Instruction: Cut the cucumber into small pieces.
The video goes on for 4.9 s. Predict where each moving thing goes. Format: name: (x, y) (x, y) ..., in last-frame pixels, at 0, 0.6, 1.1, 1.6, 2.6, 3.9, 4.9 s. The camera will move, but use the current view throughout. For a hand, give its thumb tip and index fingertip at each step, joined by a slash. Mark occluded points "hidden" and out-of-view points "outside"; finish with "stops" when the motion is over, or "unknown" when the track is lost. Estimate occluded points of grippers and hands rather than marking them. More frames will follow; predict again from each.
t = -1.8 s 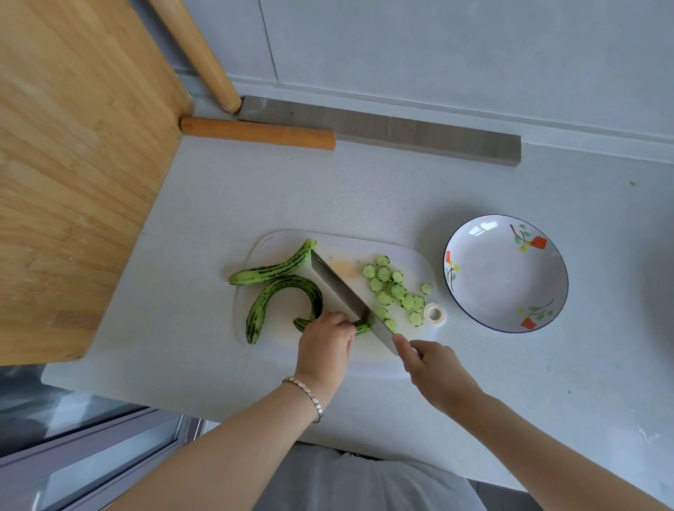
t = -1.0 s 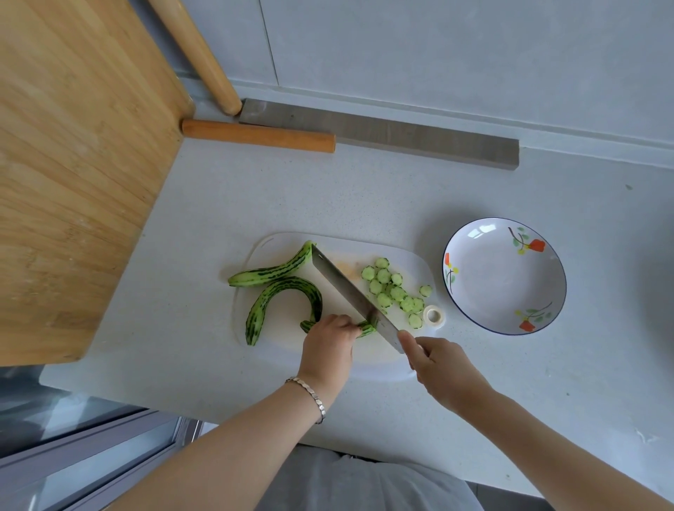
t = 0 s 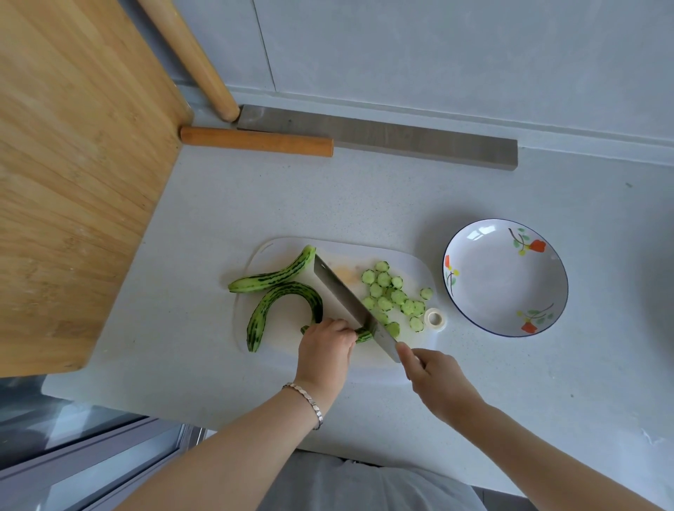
steel cleaver: (362, 314) (363, 312) (373, 303) (356, 315) (361, 318) (363, 306) (357, 313)
left hand: (343, 358)/(350, 356) (341, 363)/(352, 355) (336, 363)/(345, 361) (340, 362)/(352, 354) (340, 361)/(358, 343) (333, 364)/(349, 351) (331, 363)/(345, 348)

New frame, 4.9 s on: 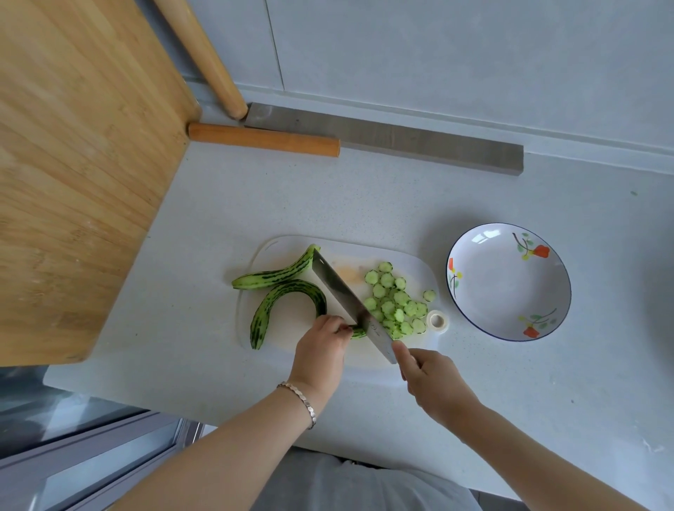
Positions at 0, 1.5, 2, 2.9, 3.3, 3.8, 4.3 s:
steel cleaver: (360, 313) (377, 337) (381, 341) (402, 300) (377, 316) (379, 307) (365, 318)
striped green cucumber: (343, 332) hidden hidden (344, 328) (339, 335) (330, 337) (328, 339)
left hand: (332, 362)/(346, 347) (391, 299)/(387, 255) (417, 336)/(421, 273) (327, 249)/(327, 239) (314, 375)/(329, 350) (307, 377)/(320, 351) (326, 337)/(331, 315)
right hand: (391, 342)/(413, 376) (437, 376)/(436, 350) (409, 332)/(439, 346) (437, 336)/(462, 368) (411, 342)/(428, 381) (408, 334)/(422, 374) (392, 342)/(405, 384)

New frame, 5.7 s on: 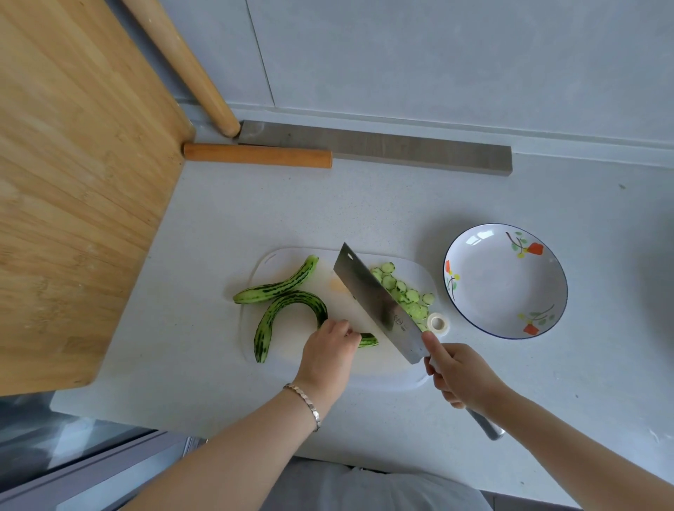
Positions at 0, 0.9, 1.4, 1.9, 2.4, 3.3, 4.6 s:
steel cleaver: (386, 310) (368, 319) (376, 311) (365, 319) (369, 309) stops
left hand: (332, 376)/(348, 359) (335, 375)/(351, 360) (343, 365)/(353, 354) (345, 362)/(349, 354) (344, 359)/(352, 349) (345, 360)/(352, 351) (340, 356)/(348, 349)
right hand: (417, 332)/(435, 371) (398, 344)/(419, 380) (406, 339)/(422, 380) (396, 348)/(416, 382) (402, 338)/(419, 378) (401, 342)/(417, 381) (398, 341)/(411, 381)

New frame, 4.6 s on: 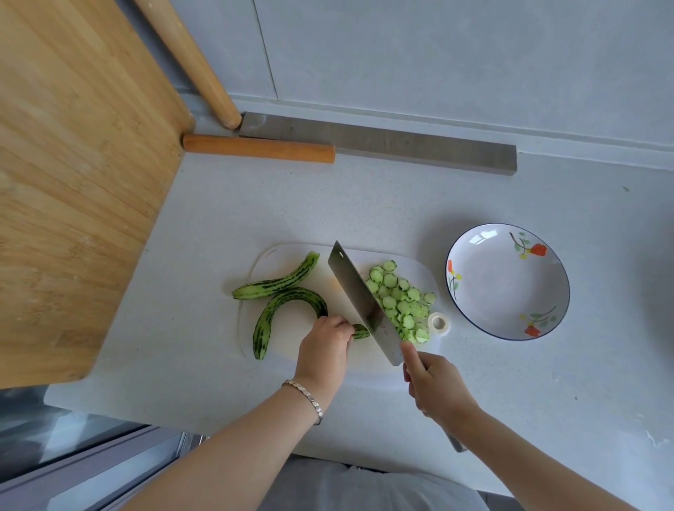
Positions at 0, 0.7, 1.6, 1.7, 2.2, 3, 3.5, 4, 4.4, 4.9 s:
left hand: (340, 354)/(347, 348) (336, 353)/(348, 344) (341, 344)/(347, 341) (343, 343)/(349, 340) (343, 346)/(351, 345) (341, 340)/(349, 342) (344, 339)/(351, 340) (344, 331)/(351, 332) stops

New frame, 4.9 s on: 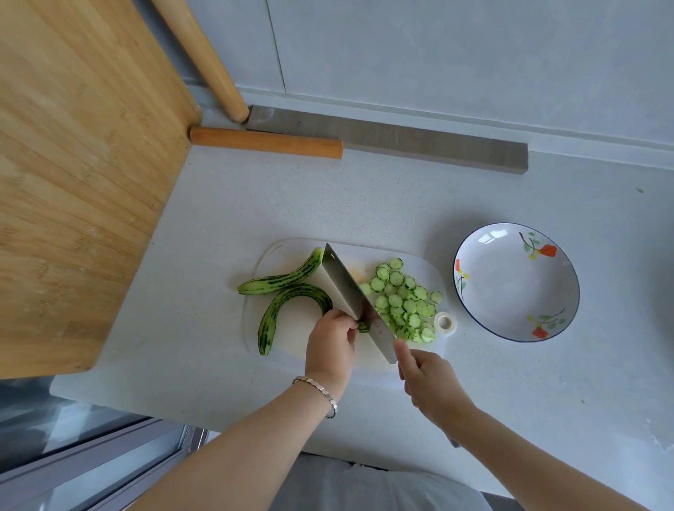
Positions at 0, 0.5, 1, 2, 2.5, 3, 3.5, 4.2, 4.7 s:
steel cleaver: (364, 310) (374, 300) (365, 313) (368, 305) (366, 308) (371, 307) (387, 291) (411, 323) (398, 332)
striped green cucumber: (361, 327) (361, 324) (360, 327) (359, 324) (360, 322) (353, 324) (338, 274) stops
left hand: (349, 329)/(355, 331) (350, 326)/(354, 324) (348, 327)/(353, 324) (349, 320)/(352, 320) (353, 318)/(357, 316) (357, 319)/(356, 317) (326, 274)/(333, 267) (411, 321)/(426, 296) (408, 305)/(425, 285)
right hand: (392, 341)/(409, 377) (405, 333)/(418, 375) (393, 342)/(409, 378) (396, 334)/(409, 374) (396, 339)/(413, 376) (398, 331)/(410, 374) (414, 315)/(424, 360) (426, 343)/(463, 366) (434, 354)/(456, 346)

